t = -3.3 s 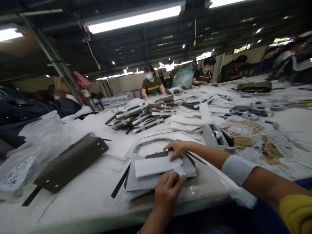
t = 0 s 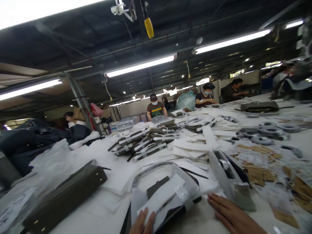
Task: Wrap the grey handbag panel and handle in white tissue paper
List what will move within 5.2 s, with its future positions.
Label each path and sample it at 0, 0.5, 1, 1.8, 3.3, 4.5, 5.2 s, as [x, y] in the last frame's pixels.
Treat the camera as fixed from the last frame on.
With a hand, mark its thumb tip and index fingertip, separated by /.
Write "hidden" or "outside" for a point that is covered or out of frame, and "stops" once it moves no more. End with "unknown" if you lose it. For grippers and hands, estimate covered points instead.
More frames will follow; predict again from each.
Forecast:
grey handbag with wrapped handle: hidden [166, 199] [163, 200] [156, 194] [174, 214] [170, 217] [163, 216]
white foam strip: hidden [165, 195] [161, 198] [155, 190] [170, 220] [177, 210] [164, 213]
translucent tissue strip: hidden hidden [211, 194] [191, 209] [144, 212] [136, 222] outside

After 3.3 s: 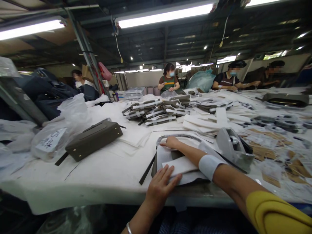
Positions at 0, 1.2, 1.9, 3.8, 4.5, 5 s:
grey handbag with wrapped handle: [181, 164] [183, 163] [179, 161] [189, 164] stops
white foam strip: [182, 165] [190, 160] [180, 160] [188, 160] stops
translucent tissue strip: [165, 156] [166, 161] [168, 178] [169, 165] [173, 175] [180, 200]
left hand: [171, 180]/[181, 175] [172, 180]/[175, 172] [172, 181]/[167, 165] [172, 180]/[178, 170] stops
right hand: [161, 144]/[165, 145] [173, 163]/[167, 164] [176, 179]/[173, 182] unknown

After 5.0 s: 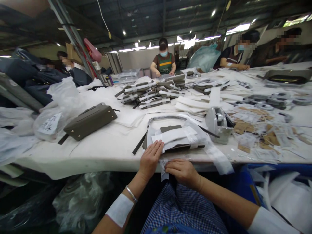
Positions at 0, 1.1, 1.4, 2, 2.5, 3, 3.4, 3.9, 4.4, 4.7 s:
grey handbag with wrapped handle: [175, 137] [172, 136] [172, 136] [173, 138] [171, 138] [168, 137] [168, 137] [172, 137] stops
translucent tissue strip: [163, 164] [162, 151] [162, 155] [164, 169] [164, 148] [160, 142] [161, 139] stops
left hand: [159, 152]/[164, 143] [159, 154]/[162, 143] [157, 152]/[162, 145] [156, 152]/[162, 145] [158, 152]/[162, 147] [155, 151]/[159, 146] [157, 151]/[160, 142] stops
right hand: [170, 170]/[165, 172] [167, 153]/[163, 153] [173, 160]/[164, 158] [167, 166]/[162, 168] [167, 146]/[161, 147] [161, 140]/[163, 140] [163, 135]/[162, 133] [221, 116]/[222, 120] [235, 110]/[230, 113] [238, 128]/[234, 129]

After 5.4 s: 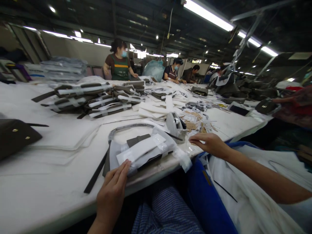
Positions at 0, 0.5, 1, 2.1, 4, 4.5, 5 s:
grey handbag with wrapped handle: [141, 151] [147, 149] [147, 148] [145, 149] [122, 150] [127, 147] [134, 145]
brown hang tag with string: hidden hidden hidden hidden hidden [200, 115] [208, 104]
right hand: [193, 142]/[190, 142] [135, 165]/[139, 159] [131, 164]/[131, 160] [128, 160]/[116, 141] [167, 130]/[164, 121] [198, 123]/[196, 122] [206, 96]/[202, 100]

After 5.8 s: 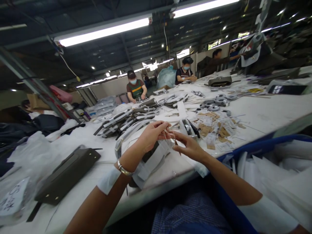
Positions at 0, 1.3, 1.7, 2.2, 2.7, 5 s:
brown hang tag with string: [176, 144] [147, 153] [133, 150] [137, 162] [115, 163] hidden
left hand: [171, 123]/[171, 127] [115, 142]/[118, 141] [126, 150]/[128, 151] [99, 164]/[105, 165] [109, 169]/[113, 160] unknown
right hand: [172, 147]/[168, 132] [138, 150]/[141, 157] [128, 146]/[128, 150] [132, 164]/[132, 163] [117, 166]/[107, 151] unknown

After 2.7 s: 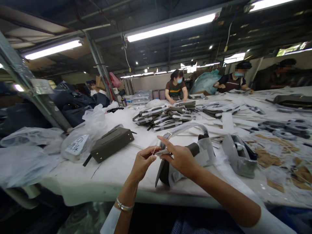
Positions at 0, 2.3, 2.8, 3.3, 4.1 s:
brown hang tag with string: [162, 153] hidden hidden hidden [167, 180]
coiled strap wrapped in tissue: hidden hidden hidden [270, 134] [182, 136]

